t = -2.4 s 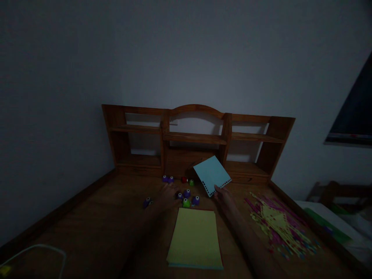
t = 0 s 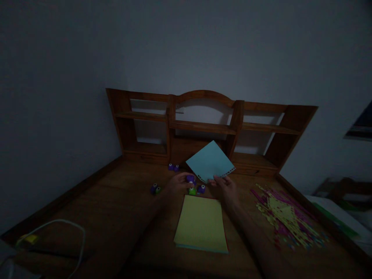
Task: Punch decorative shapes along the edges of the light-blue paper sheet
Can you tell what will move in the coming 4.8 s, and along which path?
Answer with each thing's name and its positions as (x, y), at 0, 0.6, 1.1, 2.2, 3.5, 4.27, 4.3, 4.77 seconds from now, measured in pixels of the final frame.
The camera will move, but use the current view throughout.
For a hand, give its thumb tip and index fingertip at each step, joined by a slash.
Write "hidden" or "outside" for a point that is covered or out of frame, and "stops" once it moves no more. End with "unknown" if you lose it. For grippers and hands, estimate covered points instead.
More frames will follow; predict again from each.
light-blue paper sheet: (211, 162) (207, 164) (205, 166) (206, 175) stops
right hand: (216, 177)/(215, 175) (214, 178)/(213, 175) (211, 180)/(211, 181) (208, 185)/(209, 179) (207, 187)/(210, 175) stops

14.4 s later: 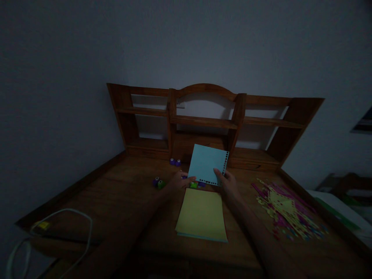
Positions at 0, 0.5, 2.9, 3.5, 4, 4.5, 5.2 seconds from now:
light-blue paper sheet: (208, 164) (207, 163) (211, 158) (213, 158) (212, 159) stops
purple craft punch: (184, 177) (185, 177) (186, 173) (197, 196) (194, 190) (182, 170) (180, 168)
left hand: (196, 178)/(193, 183) (195, 176)/(195, 183) (195, 176)/(193, 177) (203, 197)/(205, 189) (200, 189)/(199, 187) (184, 161)/(185, 171) unknown
right hand: (216, 171)/(214, 170) (218, 170)/(214, 169) (216, 171)/(217, 178) stops

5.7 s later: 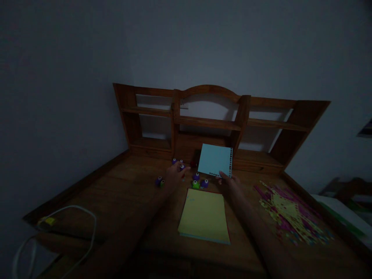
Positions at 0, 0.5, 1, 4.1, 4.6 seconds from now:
light-blue paper sheet: (216, 160) (219, 159) hidden (231, 164) (225, 164)
green craft punch: (196, 184) (196, 184) (196, 184) (196, 184) (196, 175)

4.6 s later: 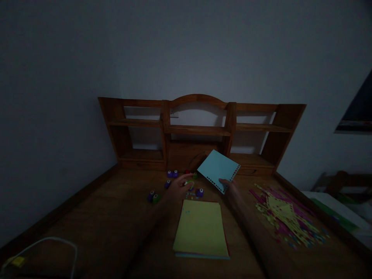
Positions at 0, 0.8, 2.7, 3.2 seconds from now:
light-blue paper sheet: (219, 170) (217, 169) hidden (210, 173)
left hand: (193, 184)/(194, 176) (192, 188)/(193, 183) (196, 193)/(194, 184) (195, 189)/(194, 181)

